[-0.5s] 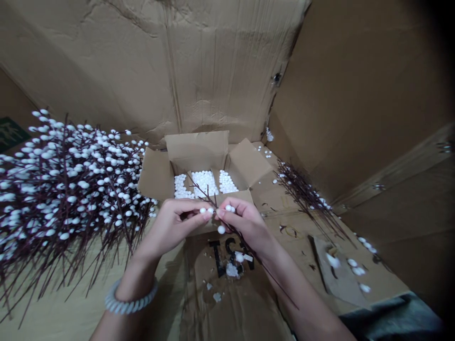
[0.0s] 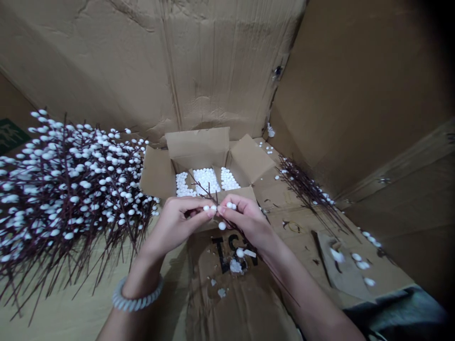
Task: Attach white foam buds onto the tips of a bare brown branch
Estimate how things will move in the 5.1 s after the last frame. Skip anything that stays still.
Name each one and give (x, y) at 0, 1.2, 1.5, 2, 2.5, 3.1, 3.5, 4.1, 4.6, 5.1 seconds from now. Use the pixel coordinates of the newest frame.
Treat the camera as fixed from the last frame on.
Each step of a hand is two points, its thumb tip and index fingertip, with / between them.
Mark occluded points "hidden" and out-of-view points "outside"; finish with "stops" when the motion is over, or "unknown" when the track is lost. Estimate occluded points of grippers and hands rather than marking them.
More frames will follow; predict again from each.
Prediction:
white foam bud: (213, 208) (219, 204) (227, 201) (228, 204) (232, 209) stops
white foam bud: (206, 208) (207, 203) (198, 195) (199, 196) (201, 200) (204, 202) (204, 201) (206, 202) (201, 198) (203, 198)
left hand: (216, 211)/(218, 214) (217, 205)/(218, 204) (208, 196)/(209, 194) (210, 198)/(212, 195) (213, 201)/(216, 202) (216, 204)/(219, 204) (215, 203)/(219, 203) (218, 204)/(222, 202) (213, 198)/(214, 196) (216, 201)/(215, 198)
right hand: (215, 207)/(223, 216) (215, 208)/(213, 195) (217, 204)/(215, 198) (216, 207)/(216, 207) (219, 209)/(222, 213) (221, 208)/(223, 213) (220, 211)/(222, 215) (222, 211)/(221, 213) (220, 210)/(221, 212) (220, 211)/(222, 216)

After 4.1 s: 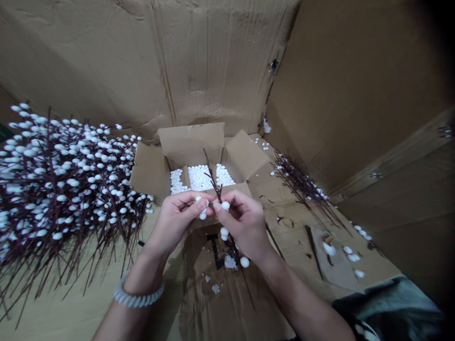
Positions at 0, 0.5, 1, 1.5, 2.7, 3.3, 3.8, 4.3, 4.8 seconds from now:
brown branch with white buds: (225, 216) (225, 215) (223, 217) (224, 216) (223, 213) (232, 206) (236, 202) (229, 195) (228, 200)
white foam bud: (225, 206) (226, 205) (224, 207) (224, 208) (223, 208) (233, 203) (235, 190) (231, 175) hidden
white foam bud: (206, 203) (206, 197) (206, 199) (207, 199) (204, 200) (218, 188) hidden hidden hidden
white foam bud: (198, 199) (192, 195) (195, 195) (196, 197) (193, 196) (189, 191) (185, 174) (183, 176) (204, 194)
left hand: (209, 201)/(214, 198) (205, 195)/(207, 193) (208, 197)/(207, 195) (211, 200)/(210, 196) (203, 198)/(205, 198) (200, 191)/(202, 190) (192, 172)/(190, 167) (190, 177)/(189, 161) (211, 197)/(216, 211)
right hand: (214, 208)/(213, 210) (212, 207)/(214, 209) (212, 208)/(214, 213) (213, 207)/(213, 211) (223, 194)/(208, 192) (228, 188)/(217, 183) (230, 179)/(221, 178) (219, 182)/(220, 182) (222, 197)/(218, 199)

